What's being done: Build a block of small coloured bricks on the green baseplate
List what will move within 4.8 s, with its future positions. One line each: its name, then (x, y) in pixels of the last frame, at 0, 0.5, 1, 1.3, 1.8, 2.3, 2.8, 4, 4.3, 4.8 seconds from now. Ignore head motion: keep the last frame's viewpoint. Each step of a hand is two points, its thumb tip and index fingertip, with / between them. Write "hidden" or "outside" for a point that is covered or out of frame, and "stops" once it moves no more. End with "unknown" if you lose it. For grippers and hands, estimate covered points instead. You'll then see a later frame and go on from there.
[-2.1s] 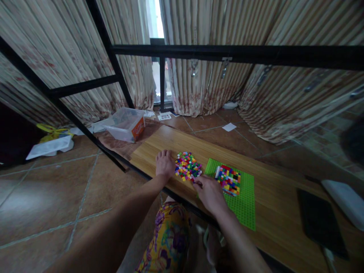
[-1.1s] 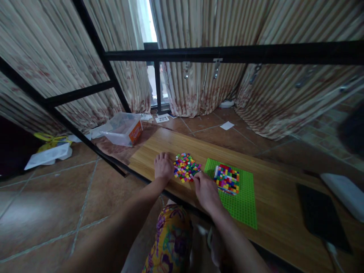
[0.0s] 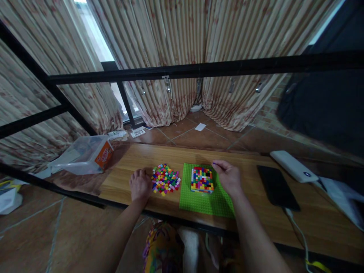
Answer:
small purple brick: (213, 164) (203, 167) (203, 168) (203, 168) hidden hidden hidden hidden hidden hidden
small toy brick: hidden hidden hidden hidden hidden hidden (174, 183) (207, 168) stops
right hand: (212, 164)/(211, 163) (204, 169)/(202, 167) (203, 170)/(202, 168) (203, 170)/(202, 168) (210, 162)/(210, 161) (176, 188)/(175, 192) (177, 184)/(173, 185) (208, 169)/(206, 166) stops

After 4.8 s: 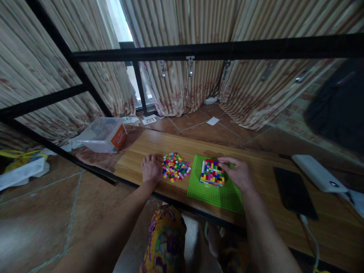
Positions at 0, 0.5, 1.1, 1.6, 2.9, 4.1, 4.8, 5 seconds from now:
small toy brick: hidden hidden hidden hidden (187, 174) (222, 161) stops
right hand: (219, 163)/(218, 160) (231, 157)/(232, 154) (189, 175)/(186, 175) (188, 176)/(187, 179) (188, 173)/(187, 177) (223, 163)/(220, 156) (221, 163)/(220, 157) (220, 164)/(220, 157)

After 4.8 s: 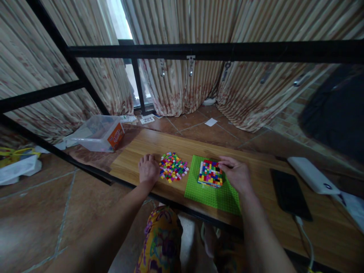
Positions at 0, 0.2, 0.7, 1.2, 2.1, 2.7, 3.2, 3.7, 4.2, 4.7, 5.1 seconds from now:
small red brick: hidden hidden hidden hidden (179, 173) (222, 165) (221, 164) (221, 165) (221, 165) hidden hidden
right hand: (219, 164)/(218, 158) (218, 164)/(217, 158) (230, 159)/(232, 154) (184, 178)/(180, 179) (183, 175)/(176, 175) (225, 165)/(223, 158) (222, 164)/(221, 157) (221, 164)/(221, 158) (222, 164)/(222, 156) (209, 165)/(206, 161) (184, 175)/(184, 175)

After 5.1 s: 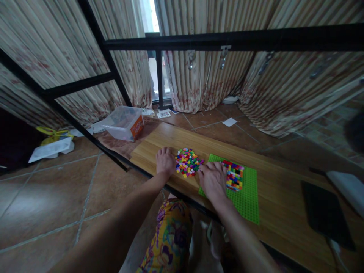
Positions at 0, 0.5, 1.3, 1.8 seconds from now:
small pink brick: hidden (199, 171) (220, 161) (223, 164)
right hand: (200, 171)/(200, 172) (201, 171)/(199, 172) (222, 162)/(218, 162) (226, 163)/(223, 162)

